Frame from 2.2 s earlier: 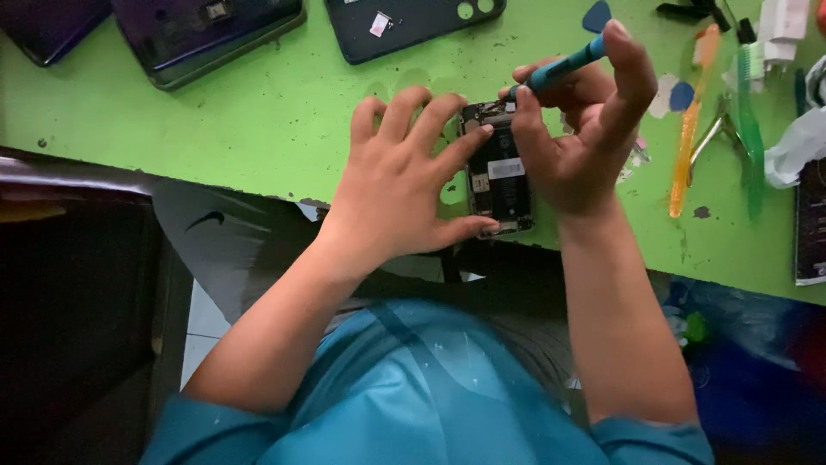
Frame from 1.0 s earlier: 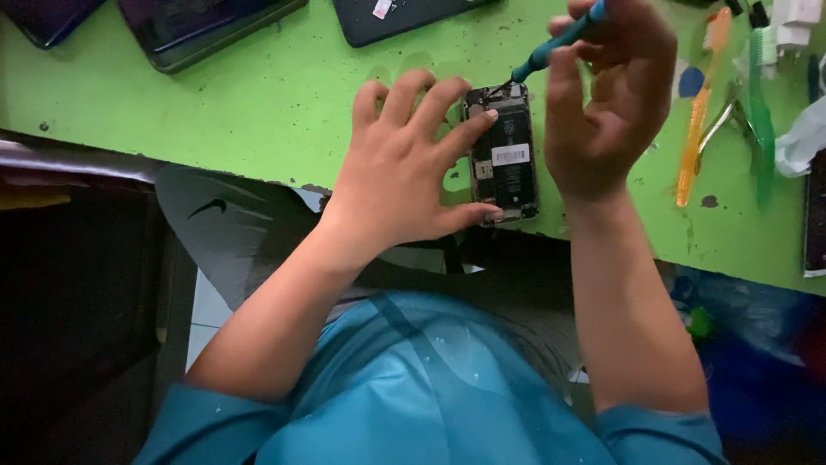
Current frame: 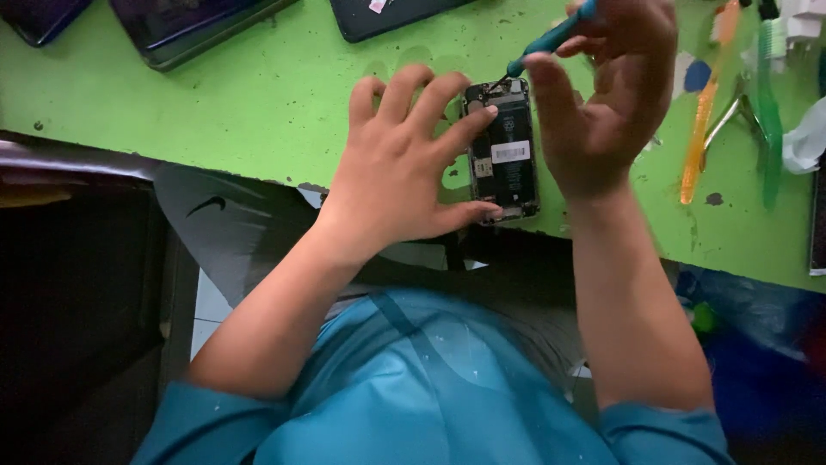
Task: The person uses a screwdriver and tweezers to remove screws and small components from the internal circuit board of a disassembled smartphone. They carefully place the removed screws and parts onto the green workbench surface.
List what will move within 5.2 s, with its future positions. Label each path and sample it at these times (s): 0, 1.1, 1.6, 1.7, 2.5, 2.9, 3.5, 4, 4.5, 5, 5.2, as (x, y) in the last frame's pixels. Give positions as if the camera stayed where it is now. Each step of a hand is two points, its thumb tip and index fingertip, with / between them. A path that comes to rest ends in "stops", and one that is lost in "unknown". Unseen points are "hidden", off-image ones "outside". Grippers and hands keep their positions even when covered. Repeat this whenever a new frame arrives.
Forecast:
teal precision screwdriver: (542, 45) (570, 42) (583, 108) stops
pink tweezers: hidden hidden (622, 88) (625, 85) (527, 135) stops
left hand: (495, 210)/(485, 110) (499, 211)/(487, 110) (502, 205)/(480, 108) (501, 207)/(480, 114) (498, 206)/(469, 114) stops
right hand: (538, 56)/(584, 17) (580, 43)/outside (608, 74)/(624, 61) (633, 94)/(657, 83) (521, 137)/(529, 138) (523, 135)/(527, 140) (523, 132)/(527, 143) (524, 135)/(528, 140) (523, 134)/(525, 140) (521, 133)/(528, 137) (521, 132)/(525, 143)

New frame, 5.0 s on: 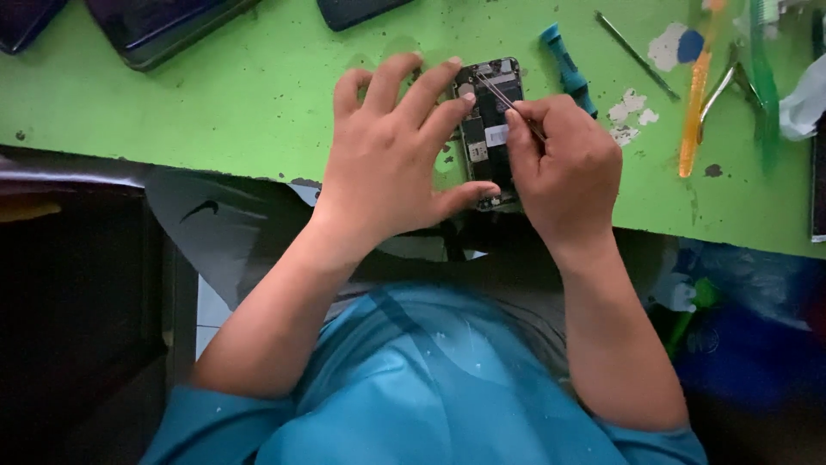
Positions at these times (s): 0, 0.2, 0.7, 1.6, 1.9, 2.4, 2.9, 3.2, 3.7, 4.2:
pink tweezers: (520, 114) (519, 112) (519, 112) (520, 112) (519, 111) (552, 104) (538, 77) stops
thin metal pry tool: (638, 56) (638, 56) (638, 56) (638, 56) (638, 56) (638, 56) (626, 56) (678, 20) (529, 98) (521, 95)
left hand: (498, 189)/(462, 100) (496, 190)/(462, 102) (498, 188)/(462, 100) (499, 189)/(463, 99) (498, 190)/(463, 101) (505, 204)/(469, 97) (493, 218)/(472, 104) (499, 226)/(475, 101) (497, 221)/(488, 83) (500, 214)/(487, 84)
right hand: (515, 113)/(522, 117) (514, 112)/(519, 123) (517, 111)/(522, 118) (515, 113)/(522, 119) (519, 110)/(520, 122) (555, 97)/(568, 99) (627, 54)/(637, 62) (670, 27)/outside (525, 101)/(521, 86) (519, 98)/(518, 86)

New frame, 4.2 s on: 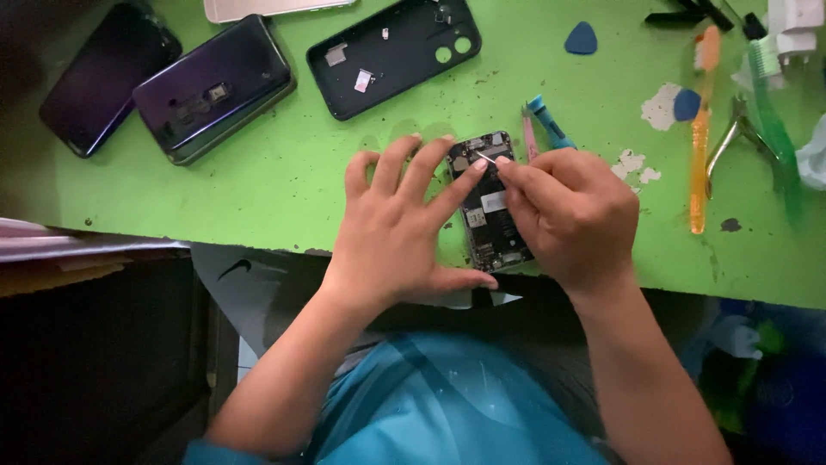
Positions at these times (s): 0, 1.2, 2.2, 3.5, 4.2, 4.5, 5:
thin metal pry tool: (512, 169) (511, 169) (511, 171) (518, 176) (601, 139) (609, 130) (601, 127)
left hand: (499, 283)/(478, 163) (502, 282)/(474, 161) (503, 292)/(469, 151) (477, 171)/(475, 147) (337, 73)/(332, 76) (341, 84)/(336, 84) (331, 127)/(311, 94)
right hand: (510, 172)/(509, 161) (512, 171)/(506, 158) (506, 170)/(511, 169) (512, 173)/(520, 170) (609, 137)/(599, 131) (615, 134)/(620, 127) (573, 144)/(594, 136)

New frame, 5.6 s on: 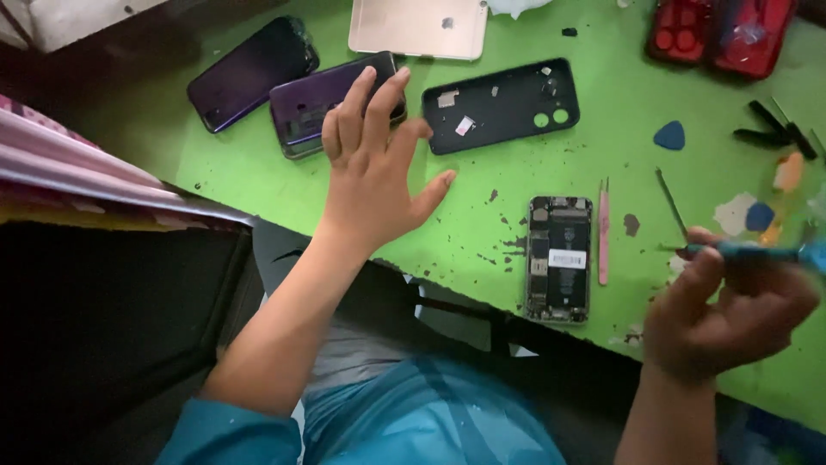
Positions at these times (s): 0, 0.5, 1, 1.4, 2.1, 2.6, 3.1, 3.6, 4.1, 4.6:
teal precision screwdriver: (755, 253) (736, 248) (784, 248) (766, 278) (683, 263) (688, 270) (681, 268) (673, 263) (709, 228) (628, 176)
left hand: (451, 168)/(424, 140) (453, 164)/(441, 136) (469, 122)/(461, 130) (556, 231)/(562, 240) (541, 221)/(555, 246) (542, 227)/(559, 247) (545, 225)/(560, 245) (545, 227)/(559, 244) (520, 257)/(525, 253) (568, 340)/(559, 218)
right hand: (714, 252)/(757, 248) (696, 245)/(817, 257) (748, 241)/outside (711, 256)/outside (632, 240)/(798, 286) (638, 246)/(796, 295) (628, 244)/(783, 295) (621, 240)/(770, 285) (653, 206)/(816, 244) (594, 182)/(676, 163)

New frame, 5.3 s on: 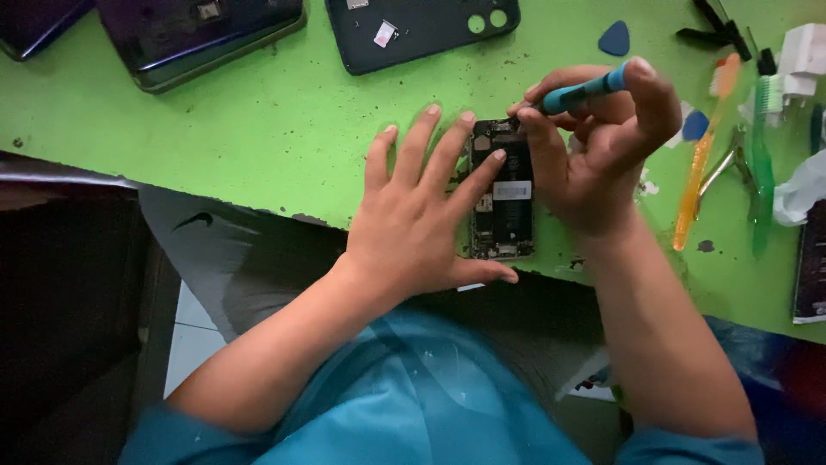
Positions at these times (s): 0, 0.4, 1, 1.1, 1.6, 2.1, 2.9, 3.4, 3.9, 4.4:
teal precision screwdriver: (572, 96) (561, 99) (546, 99) (542, 101) (533, 104) (514, 124) (581, 80) (739, 108) (734, 105) (758, 99)
left hand: (514, 282)/(503, 151) (515, 282)/(502, 151) (511, 288)/(496, 156) (510, 288)/(497, 159) (506, 292)/(497, 159) (508, 294)/(499, 160) (510, 300)/(493, 144) (395, 75)/(350, 22) (400, 81)/(358, 27) (403, 29)/(380, 25)
right hand: (528, 105)/(620, 80) (523, 111)/(607, 89) (535, 123)/(556, 78) (529, 111)/(568, 90) (524, 118)/(567, 91) (527, 113)/(580, 116) (582, 107)/(585, 65) (745, 103)/(754, 97) (752, 109)/(764, 100) (799, 104)/(808, 67)

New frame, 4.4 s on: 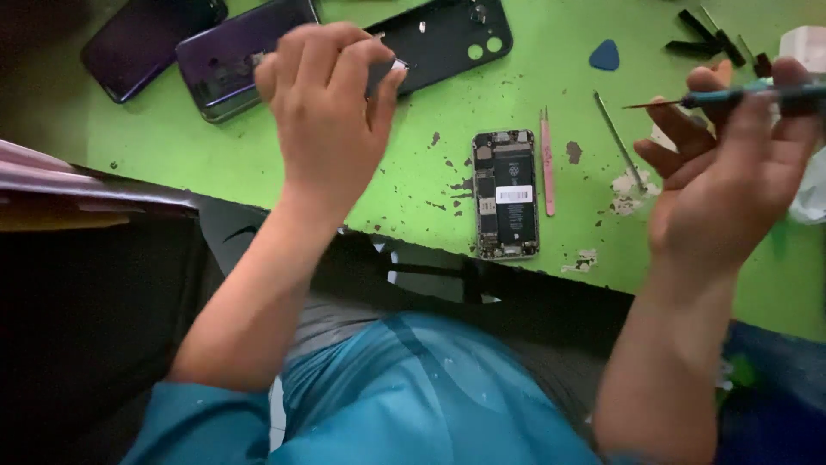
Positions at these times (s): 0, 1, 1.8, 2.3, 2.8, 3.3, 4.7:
teal precision screwdriver: (732, 98) (670, 205) (680, 216) (678, 227) (669, 234) (668, 235) (641, 241)
left hand: (399, 60)/(383, 59) (507, 188)/(504, 181) (524, 193)/(527, 184) (527, 196)/(529, 187) (531, 194)/(529, 188) (525, 200)/(525, 191) (517, 201)/(519, 195)
right hand: (766, 99)/(777, 66) (586, 186)/(737, 213) (606, 202)/(798, 248) (600, 208)/(809, 258) (588, 216)/(788, 275) (599, 218)/(798, 275) (550, 213)/(622, 239)

